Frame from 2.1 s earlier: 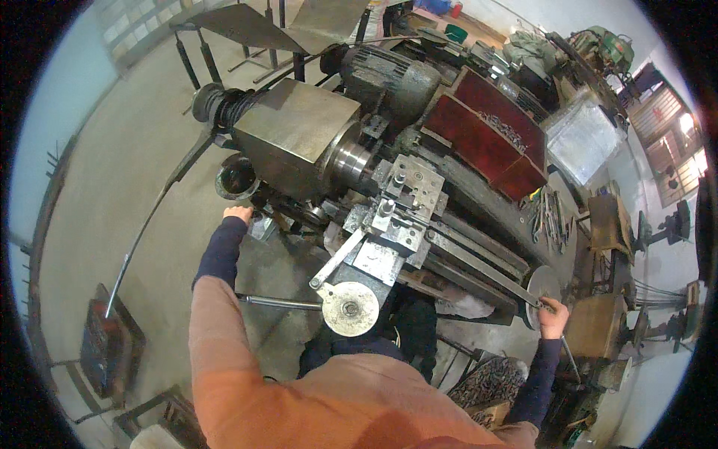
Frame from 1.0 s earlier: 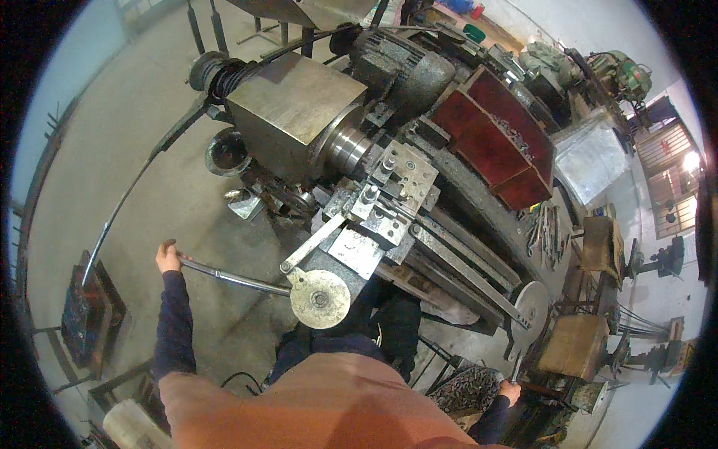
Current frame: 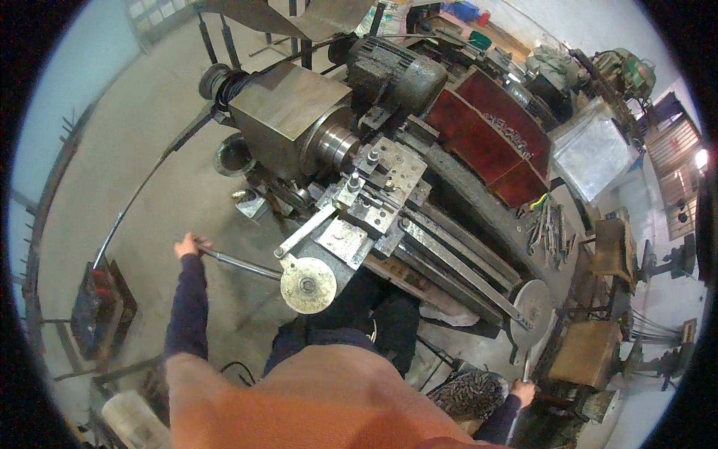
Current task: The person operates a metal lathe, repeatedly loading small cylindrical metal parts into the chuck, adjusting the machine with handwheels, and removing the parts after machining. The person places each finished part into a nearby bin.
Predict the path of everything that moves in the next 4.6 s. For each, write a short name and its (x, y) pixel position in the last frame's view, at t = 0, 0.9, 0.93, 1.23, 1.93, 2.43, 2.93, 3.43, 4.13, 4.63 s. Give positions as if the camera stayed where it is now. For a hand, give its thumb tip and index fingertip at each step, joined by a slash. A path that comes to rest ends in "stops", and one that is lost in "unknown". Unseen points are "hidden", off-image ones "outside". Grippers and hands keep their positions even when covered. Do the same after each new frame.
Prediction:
steel feed lever with brass-coloured disc: (243, 265) (262, 231) (261, 231) (261, 232) (261, 224) stops
steel feed lever with grey disc: (526, 368) (518, 371) (520, 372) (542, 358) (544, 381) stops
long steel collet lever: (142, 185) (142, 185) (142, 185) (142, 185) (142, 185) (142, 185) (139, 177) (166, 202) (168, 215) (168, 215)
small cylindrical metal part: hidden hidden hidden hidden hidden hidden (352, 155) (362, 205) (380, 308) (386, 296)
left hand: (190, 229)/(193, 232) (238, 176)/(237, 179) (237, 176)/(235, 180) (237, 175)/(234, 176) (244, 200)/(235, 194) (247, 204)/(239, 200) (147, 174)/(144, 167) (165, 231)/(158, 243) (369, 317)/(385, 302) (378, 302)/(389, 291)
right hand: (517, 381)/(523, 385) (512, 383)/(517, 387) (513, 383)/(518, 387) (538, 364)/(547, 366) (492, 379)/(502, 375) (520, 340)/(527, 331) (356, 166)/(359, 151) (349, 167)/(355, 156) (391, 355)/(376, 317) (397, 341)/(383, 307)

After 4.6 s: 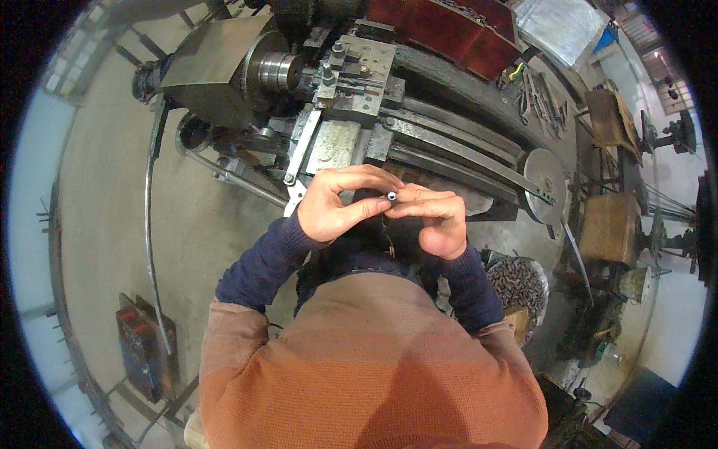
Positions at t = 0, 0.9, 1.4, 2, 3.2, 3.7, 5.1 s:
small cylindrical metal part: hidden hidden hidden hidden (406, 168) (387, 157) (363, 179)
left hand: (386, 205)/(393, 190) (260, 171)/(260, 164) (256, 153)/(253, 150) (255, 154)/(251, 147) (395, 169)/(400, 175) (374, 155)/(392, 174) (356, 189)/(364, 173)
right hand: (421, 241)/(393, 211) (519, 72)/(514, 50) (531, 312)/(531, 316) (502, 316)/(508, 320) (420, 222)/(407, 176) (407, 203)/(387, 168) (388, 215)/(368, 192)

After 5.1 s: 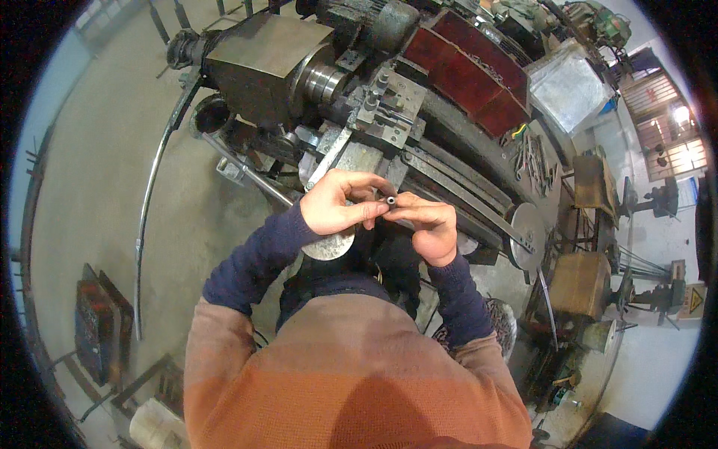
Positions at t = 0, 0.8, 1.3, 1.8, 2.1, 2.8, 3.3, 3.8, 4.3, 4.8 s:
steel feed lever with brass-coloured disc: (251, 174) (251, 174) (251, 174) (251, 174) (251, 174) (251, 174) (251, 174) (251, 174) (266, 188) (266, 192)
steel feed lever with grey disc: (547, 301) (547, 301) (547, 301) (547, 301) (547, 301) (547, 301) (547, 301) (553, 315) (537, 294) (522, 301)
long steel collet lever: (149, 191) (149, 191) (149, 191) (149, 191) (147, 195) (115, 163) (122, 166) stops
small cylindrical metal part: (390, 201) (389, 212) (372, 207) (353, 128) (345, 94) (347, 99) hidden hidden hidden hidden
left hand: (385, 209)/(392, 196) (383, 221)/(395, 214) (361, 215)/(362, 210) (220, 168)/(223, 146) (136, 217)/(134, 206) (105, 186)/(104, 181) (224, 169)/(218, 163) (210, 173)/(206, 165) (226, 140)/(221, 137) (225, 142)/(220, 142)
right hand: (407, 237)/(389, 214) (416, 246)/(391, 226) (395, 234)/(376, 219) (377, 134)/(364, 121) (355, 105)/(351, 99) (354, 105)/(348, 99) (399, 129)/(392, 106) (538, 271)/(546, 259) (533, 311)/(538, 312) (512, 321)/(517, 327)

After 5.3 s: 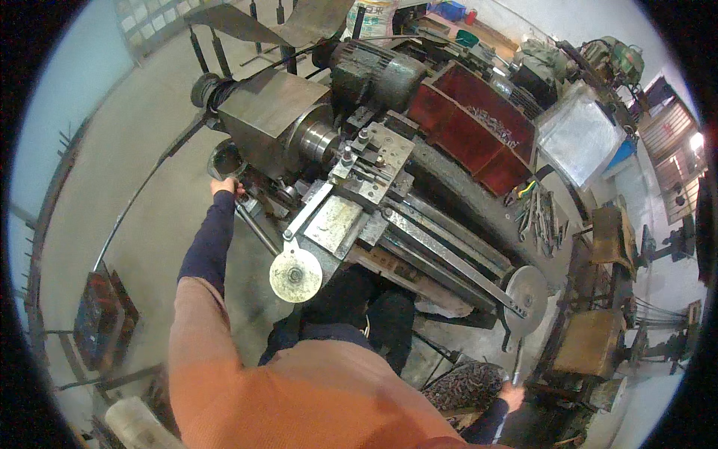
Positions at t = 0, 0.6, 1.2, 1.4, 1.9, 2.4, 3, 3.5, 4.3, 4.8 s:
steel feed lever with brass-coloured disc: (256, 228) (234, 245) (224, 261) (226, 258) (226, 260) (213, 265) stops
steel feed lever with grey disc: (517, 365) (532, 361) (517, 372) (516, 372) (518, 368) (544, 357) (538, 374) stops
long steel collet lever: (139, 191) (139, 191) (139, 191) (139, 191) (139, 191) (139, 191) (139, 191) (139, 191) (163, 199) (156, 207)
small cylindrical metal part: hidden hidden hidden hidden hidden hidden hidden hidden (334, 142) (326, 223)
left hand: (233, 179)/(232, 180) (193, 212)/(191, 217) (178, 249)/(176, 251) (181, 243)/(176, 244) (179, 243)/(175, 246) (182, 228)/(178, 224) (247, 206)/(242, 205) (200, 185)/(199, 179) (172, 222)/(160, 220) (324, 228)/(328, 232)
right hand: (507, 384)/(514, 389) (530, 376)/(535, 379) (506, 392)/(510, 399) (505, 393)/(510, 400) (512, 388)/(515, 395) (540, 365)/(552, 364) (506, 361)/(515, 354) (430, 183)/(427, 161) (336, 155)/(338, 148) (333, 259)/(331, 247)

